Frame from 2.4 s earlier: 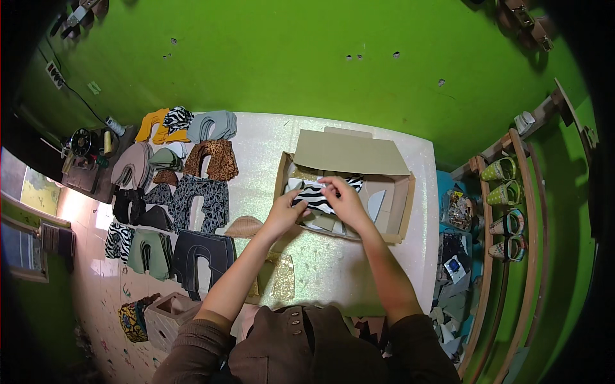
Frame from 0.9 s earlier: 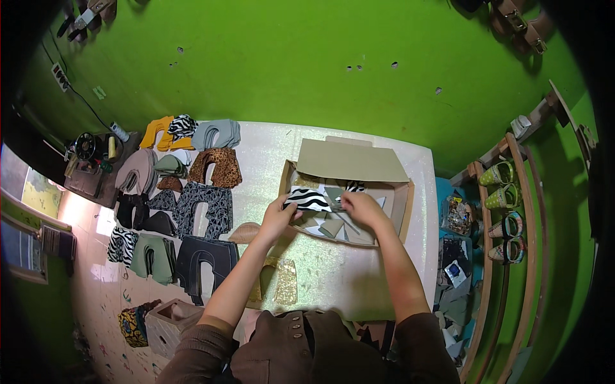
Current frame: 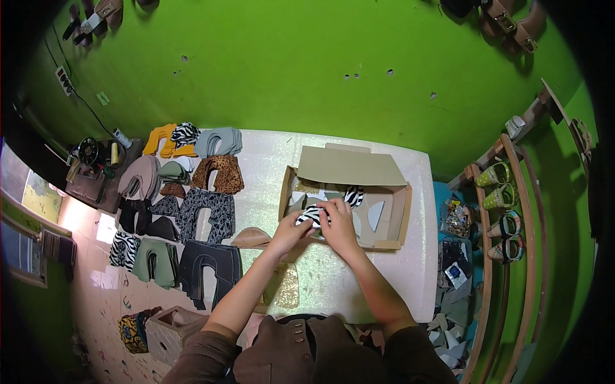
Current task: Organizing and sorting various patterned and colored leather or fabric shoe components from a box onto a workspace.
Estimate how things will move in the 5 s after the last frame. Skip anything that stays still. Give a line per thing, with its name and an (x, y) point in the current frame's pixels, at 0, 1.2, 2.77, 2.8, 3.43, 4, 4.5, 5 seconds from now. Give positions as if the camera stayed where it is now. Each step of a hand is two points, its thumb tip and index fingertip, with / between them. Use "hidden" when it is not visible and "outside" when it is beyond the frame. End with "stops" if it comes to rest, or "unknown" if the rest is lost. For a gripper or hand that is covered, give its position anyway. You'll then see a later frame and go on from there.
zebra-print fabric pieces: (309, 216) (213, 226) (184, 132) stops
left hand: (311, 220)/(313, 214) (214, 236)/(210, 218) (186, 144)/(184, 132) (186, 145)/(183, 133) (209, 198)/(212, 191) (304, 220)/(308, 213) (331, 208)/(331, 204) (325, 207)/(327, 206)
right hand: (322, 213)/(322, 206) (229, 239)/(222, 209) (193, 137)/(195, 128) (191, 138)/(193, 129) (223, 218)/(218, 213) (330, 228)/(327, 223) (345, 202)/(357, 199) (340, 203)/(352, 197)

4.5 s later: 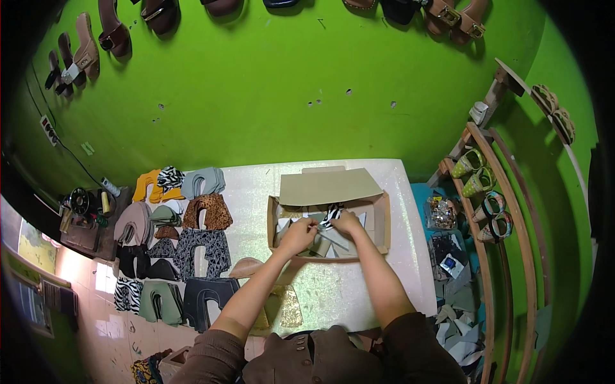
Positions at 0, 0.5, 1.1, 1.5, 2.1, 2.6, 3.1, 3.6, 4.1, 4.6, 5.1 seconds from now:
zebra-print fabric pieces: (333, 212) (327, 212) (337, 213) (308, 224) (301, 237) (298, 233) (295, 239) (299, 241) (299, 244) (297, 250) (282, 261)
left hand: (314, 227)/(314, 224) (309, 229)/(311, 227) (306, 228)/(308, 226) (312, 230)/(311, 225) (300, 241)/(302, 236) (299, 242)/(300, 235) (296, 243)/(298, 233) (298, 246)/(297, 228) (294, 248)/(293, 231) (292, 250)/(293, 237) (281, 264)/(278, 247)
right hand: (328, 220)/(339, 215) (323, 222)/(335, 214) (340, 223)/(337, 207) (315, 236)/(317, 219) (307, 249)/(308, 233) (303, 246)/(308, 231) (302, 249)/(307, 232) (301, 255)/(307, 233) (301, 257)/(307, 234) (299, 263)/(302, 234) (291, 273)/(291, 243)

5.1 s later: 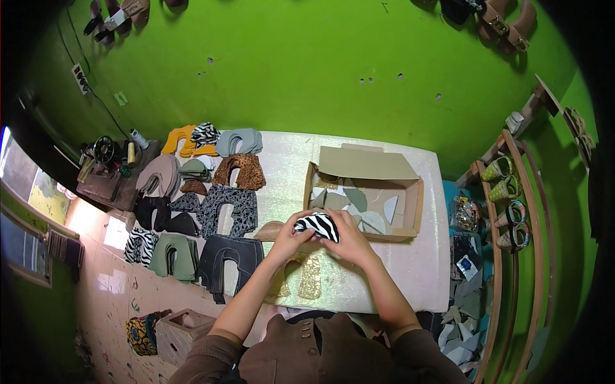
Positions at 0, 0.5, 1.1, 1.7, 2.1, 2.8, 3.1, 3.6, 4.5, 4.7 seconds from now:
zebra-print fabric pieces: (318, 227) (288, 229) (215, 187) (203, 130) stops
left hand: (314, 231)/(313, 214) (281, 241)/(279, 218) (210, 198)/(208, 183) (200, 143)/(198, 135) (204, 138)/(203, 130) (213, 161)/(218, 149) (244, 179)/(257, 165) (308, 195)/(322, 184) (333, 196)/(331, 187) (336, 193)/(334, 187)
right hand: (322, 241)/(328, 211) (298, 242)/(299, 215) (230, 195)/(230, 181) (212, 135)/(215, 129) (215, 135)/(219, 128) (230, 178)/(231, 172) (269, 199)/(267, 192) (348, 206)/(347, 201) (343, 190)/(341, 184) (346, 204)/(338, 191)

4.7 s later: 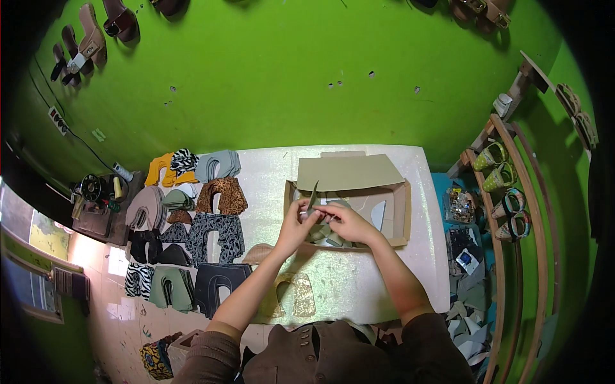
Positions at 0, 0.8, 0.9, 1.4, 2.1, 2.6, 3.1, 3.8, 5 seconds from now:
green half-round leather pieces: (312, 199) (299, 203) (297, 201) (288, 205) (300, 212) (300, 223) (295, 215) (305, 218) (286, 218)
left hand: (316, 211)/(314, 204) (295, 205)/(297, 201) (290, 203)/(293, 197) (280, 207)/(285, 202) (278, 199)/(304, 206) (293, 208)/(309, 217) (286, 210)/(296, 210) (296, 209)/(309, 210) (278, 211)/(289, 212)
right hand: (328, 220)/(318, 208) (317, 205)/(317, 202) (311, 218)/(317, 212) (322, 222)/(326, 220) (319, 208)/(329, 205) (321, 220)/(323, 214) (309, 234)/(312, 225) (335, 211)/(336, 203) (322, 221)/(321, 212)

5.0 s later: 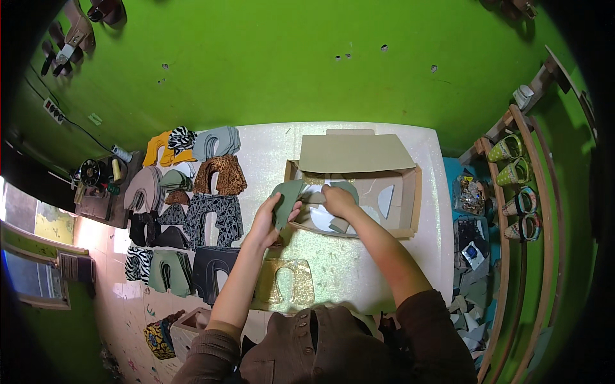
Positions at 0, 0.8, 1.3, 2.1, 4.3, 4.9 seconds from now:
green half-round leather pieces: (285, 201) (309, 221) (296, 245) (193, 224) (172, 178) (172, 178)
left hand: (277, 194)/(290, 194) (302, 206)/(315, 206) (293, 230)/(306, 234) (192, 229)/(196, 223) (219, 241)/(219, 238) (306, 230)/(300, 228)
right hand: (325, 203)/(324, 194) (310, 216)/(315, 200) (307, 235)/(305, 220) (211, 226)/(210, 217) (233, 237)/(236, 235) (333, 238)/(334, 236)

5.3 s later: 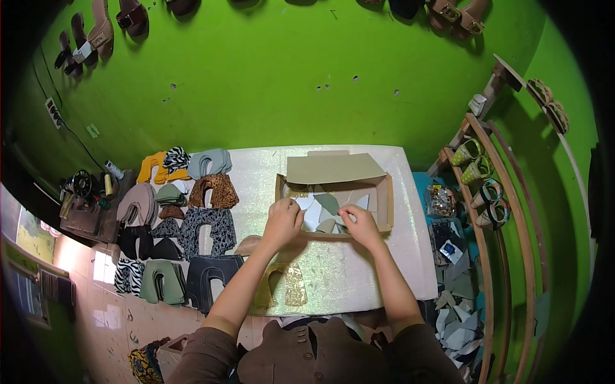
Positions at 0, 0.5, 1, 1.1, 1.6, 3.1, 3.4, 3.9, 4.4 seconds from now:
green half-round leather pieces: (327, 203) (325, 203) (321, 201) (319, 203) (302, 207) (309, 209) (311, 211) (322, 230) (290, 234)
left hand: (300, 212)/(296, 209) (302, 208)/(305, 194) (301, 212)/(298, 194) (306, 216)/(302, 195) (293, 209)/(297, 208) (294, 202)/(305, 205) (302, 213)/(308, 212) (301, 236)/(303, 238) (268, 239)/(272, 240)
right hand: (342, 213)/(340, 212) (332, 211)/(340, 204) (334, 198)/(331, 196) (332, 199)/(328, 197) (326, 218)/(325, 215) (318, 209)/(314, 202) (320, 208)/(318, 198) (334, 227)/(331, 226) (308, 232)/(305, 227)

